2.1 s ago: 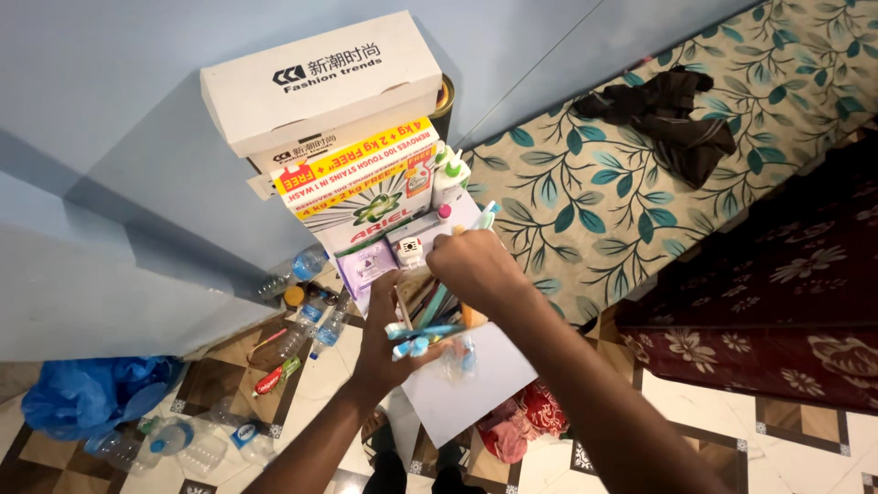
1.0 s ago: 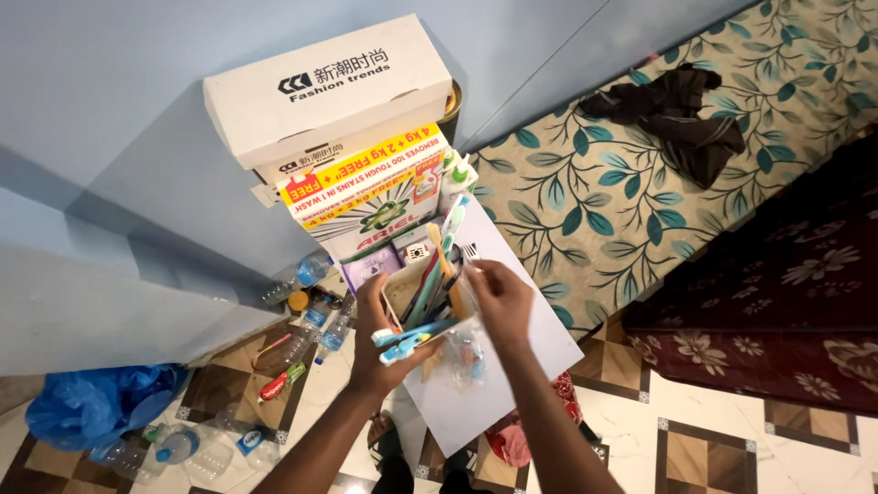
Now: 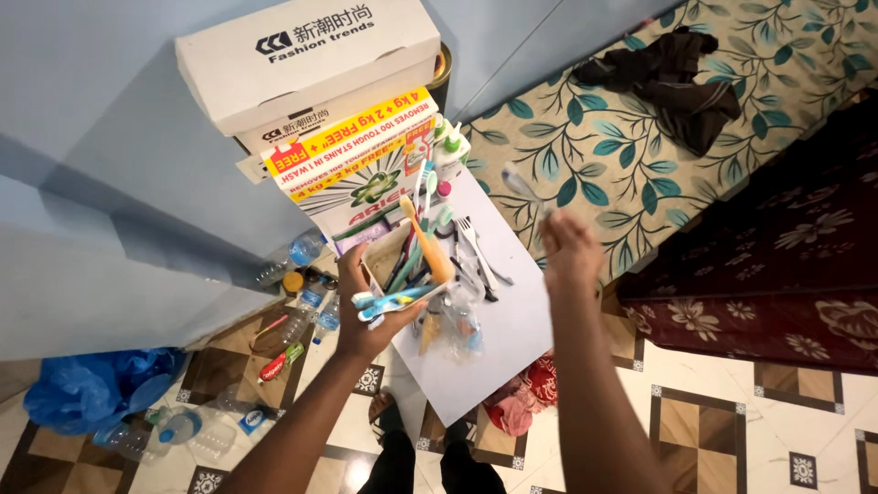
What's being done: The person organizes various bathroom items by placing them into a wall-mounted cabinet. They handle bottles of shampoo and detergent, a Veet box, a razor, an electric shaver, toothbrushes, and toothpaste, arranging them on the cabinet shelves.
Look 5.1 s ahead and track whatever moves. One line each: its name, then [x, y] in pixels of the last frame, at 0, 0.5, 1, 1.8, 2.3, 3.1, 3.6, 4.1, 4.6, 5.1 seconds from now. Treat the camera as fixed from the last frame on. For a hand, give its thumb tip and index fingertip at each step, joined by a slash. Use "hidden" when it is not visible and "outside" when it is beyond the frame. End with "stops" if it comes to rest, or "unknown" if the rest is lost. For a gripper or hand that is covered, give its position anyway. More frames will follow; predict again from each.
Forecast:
beige plastic holder with toothbrushes: [406, 268] [411, 267] [416, 282] [415, 277] [426, 284] [431, 276] [432, 275] [440, 291] [438, 292] [443, 285]
metal spoon: [525, 191] [500, 279] [498, 279] [492, 280] [492, 280] [492, 280] hidden hidden hidden hidden
dark blue pen: hidden hidden hidden [435, 246] [421, 267] [472, 219] [502, 265] [509, 258] [522, 242] [522, 242]
wristwatch with dark strap: hidden hidden hidden hidden hidden hidden [438, 252] [445, 259] [449, 263] [453, 268]
left hand: [422, 302]/[366, 244] [427, 307]/[372, 243] [433, 320]/[379, 253] [432, 328]/[388, 249] [442, 333]/[399, 256] [441, 321]/[397, 245] [441, 322]/[394, 247] [449, 320]/[414, 254] [453, 324]/[419, 256] [457, 322]/[420, 253]
right hand: [554, 224]/[559, 220] [515, 267]/[521, 268] [413, 256]/[421, 238] [404, 332]/[406, 264] [463, 298]/[447, 249] [500, 225]/[496, 217] [525, 267]/[527, 274] [469, 272]/[472, 276] [478, 283]/[476, 284] [470, 279]/[473, 271]

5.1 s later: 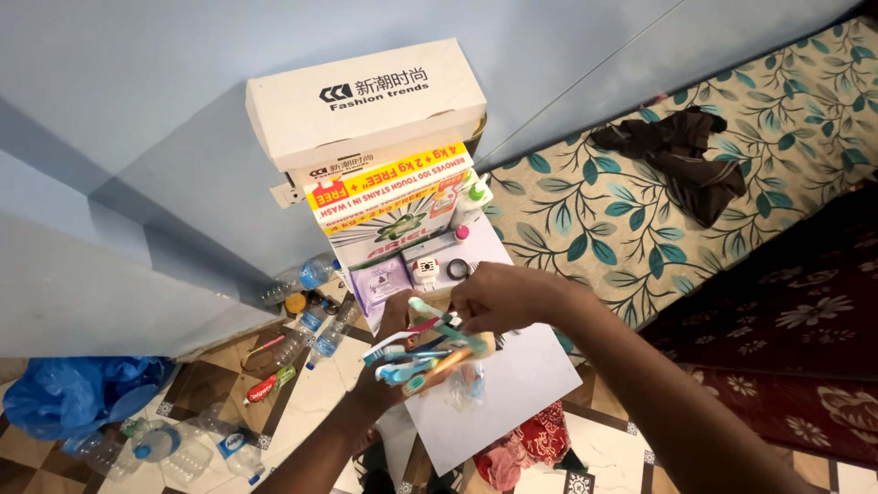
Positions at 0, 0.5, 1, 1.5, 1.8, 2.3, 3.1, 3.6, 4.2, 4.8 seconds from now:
beige plastic holder with toothbrushes: [442, 335] [441, 332] [443, 329] [445, 337] [446, 344] [435, 342] [426, 351] [423, 348] [424, 345] [429, 340]
wristwatch with dark strap: [454, 318] [474, 348] [514, 313] [515, 317] [518, 315] [525, 307] stops
left hand: [453, 373]/[421, 300] [455, 371]/[422, 296] [451, 365]/[418, 303] [452, 377]/[416, 307] [449, 372]/[424, 312] [451, 376]/[419, 305] [443, 375]/[418, 305] [438, 375]/[427, 338] [446, 374]/[429, 327] [439, 366]/[421, 317]
right hand: [469, 331]/[473, 322] [488, 334]/[488, 331] [533, 304]/[528, 312] [516, 333]/[518, 322] [507, 305]/[498, 294] [444, 357]/[421, 336] [451, 340]/[456, 339] [451, 344]/[458, 343] stops

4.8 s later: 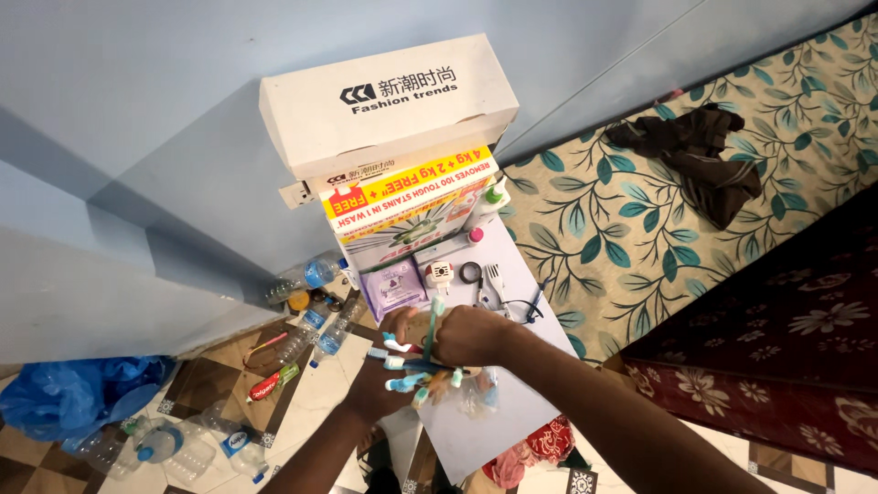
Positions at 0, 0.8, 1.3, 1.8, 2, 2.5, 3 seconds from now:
beige plastic holder with toothbrushes: [425, 346] [444, 331] [440, 333] [324, 464] outside outside hidden
left hand: [435, 373]/[418, 321] [445, 364]/[410, 295] [446, 377]/[401, 283] [294, 413]/[257, 395] outside outside unknown
right hand: [455, 348]/[461, 348] [527, 305]/[530, 295] [463, 307]/[452, 273] [347, 433]/[313, 369] outside/[229, 493] outside unknown

